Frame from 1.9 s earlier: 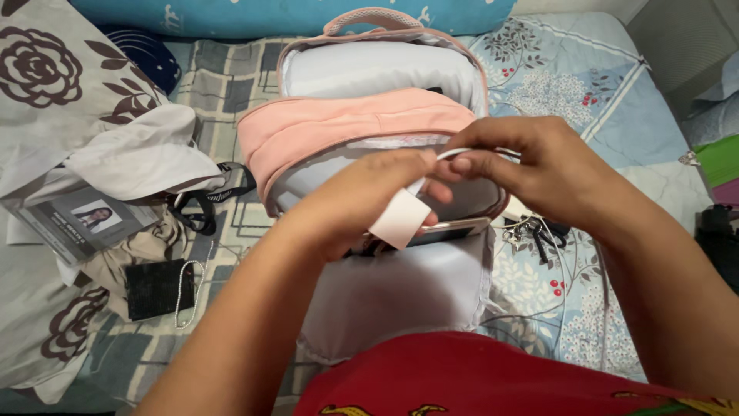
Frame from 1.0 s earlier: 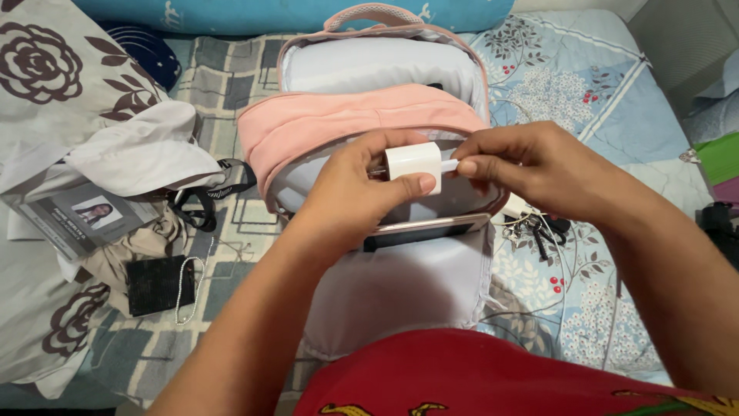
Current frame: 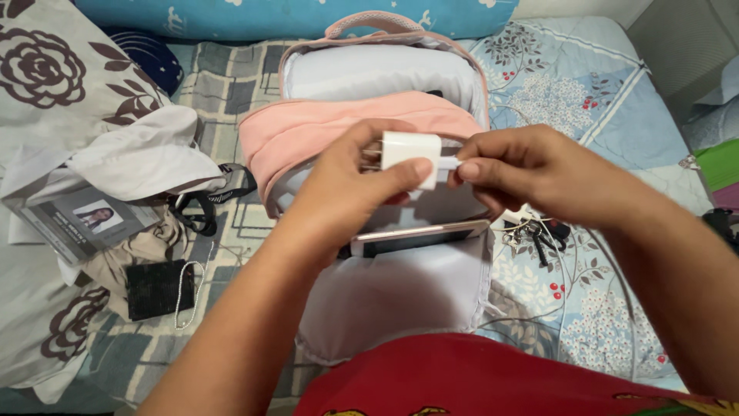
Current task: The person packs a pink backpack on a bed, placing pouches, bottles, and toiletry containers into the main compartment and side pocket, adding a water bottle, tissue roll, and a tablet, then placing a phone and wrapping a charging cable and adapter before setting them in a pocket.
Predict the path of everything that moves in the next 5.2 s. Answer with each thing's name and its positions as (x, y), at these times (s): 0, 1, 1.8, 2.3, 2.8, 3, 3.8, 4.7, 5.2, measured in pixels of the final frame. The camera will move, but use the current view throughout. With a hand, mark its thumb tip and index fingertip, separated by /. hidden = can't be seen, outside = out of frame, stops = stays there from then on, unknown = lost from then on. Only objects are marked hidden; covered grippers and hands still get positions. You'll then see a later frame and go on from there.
white charger with white cable: (411, 156) (398, 195) (517, 63) (555, 200) (479, 125) (343, 212) (427, 195) (406, 171) (378, 138)
left hand: (416, 170)/(405, 140) (389, 151)/(398, 138) (535, 154)/(509, 134) (338, 144)/(353, 159) (436, 135)/(447, 151) (430, 116)/(443, 134) (414, 187)/(425, 210) (387, 116)/(418, 154) (415, 131)/(420, 112)
right hand: (477, 170)/(471, 190) (530, 57)/(505, 59) (558, 46)/(508, 47) (563, 170)/(545, 188) (545, 144)/(531, 152) (538, 104)/(517, 114) (462, 176)/(456, 175) (455, 146)/(440, 155) (422, 234)/(409, 244)

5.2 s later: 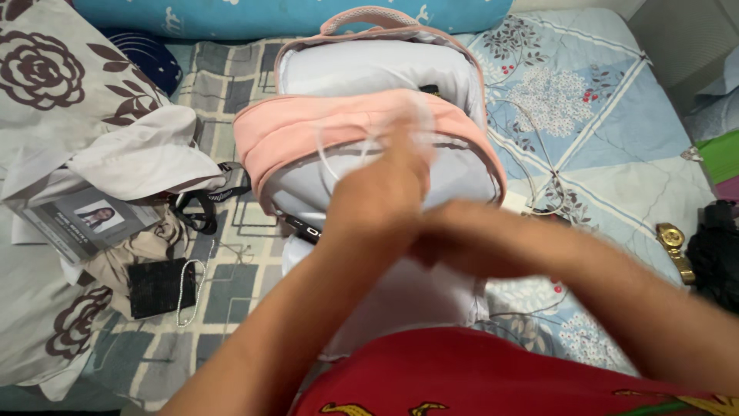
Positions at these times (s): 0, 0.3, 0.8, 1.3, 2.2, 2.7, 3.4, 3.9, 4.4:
white charger with white cable: (369, 139) (442, 191) (364, 169) (473, 245) (404, 156) (399, 154) (382, 208) (407, 218) (386, 228)
left hand: (405, 131)/(410, 112) (412, 181)/(433, 204) (330, 85)/(346, 63) (467, 229)/(455, 229) (325, 99)/(359, 116) (331, 75)/(370, 73) (365, 224)/(360, 225) (405, 242)/(398, 218) (395, 212)/(395, 192)
right hand: (416, 235)/(404, 245) (517, 175)/(505, 180) (417, 221)/(413, 227) (482, 260)/(481, 259) (435, 130)/(401, 137) (393, 174)/(387, 150) (421, 223)/(410, 204) (438, 216)/(428, 208) (504, 207)/(511, 188)

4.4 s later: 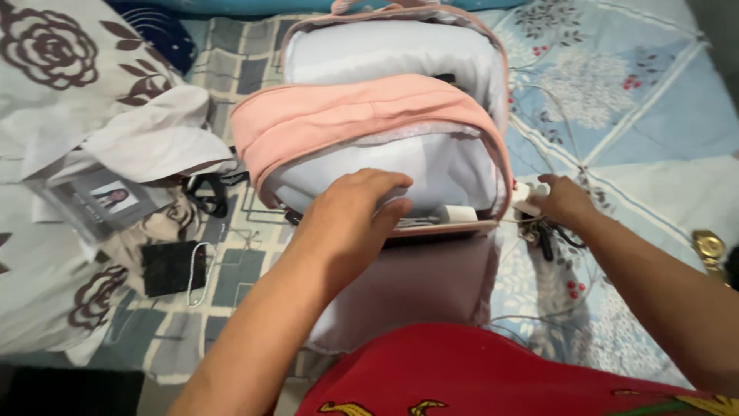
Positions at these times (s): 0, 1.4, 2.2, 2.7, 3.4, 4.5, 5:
white adapter with red plug: (527, 194) (334, 154) (396, 173) (407, 203) (408, 212) (390, 242) (390, 242)
beige charging cable: (560, 144) (535, 142) (585, 134) (478, 166) (561, 194) (420, 120) (373, 157)
left hand: (403, 207)/(404, 185) (354, 172)/(348, 137) (414, 184)/(399, 130) (416, 206)/(424, 152) (419, 221)/(431, 180) (324, 157)/(338, 147) (390, 186)/(405, 201)
right hand: (528, 199)/(538, 179) (496, 122)/(477, 126) (551, 86)/(530, 76) (485, 176)/(474, 156) (519, 148)/(512, 154) (470, 163)/(467, 169) (416, 249)/(413, 239)

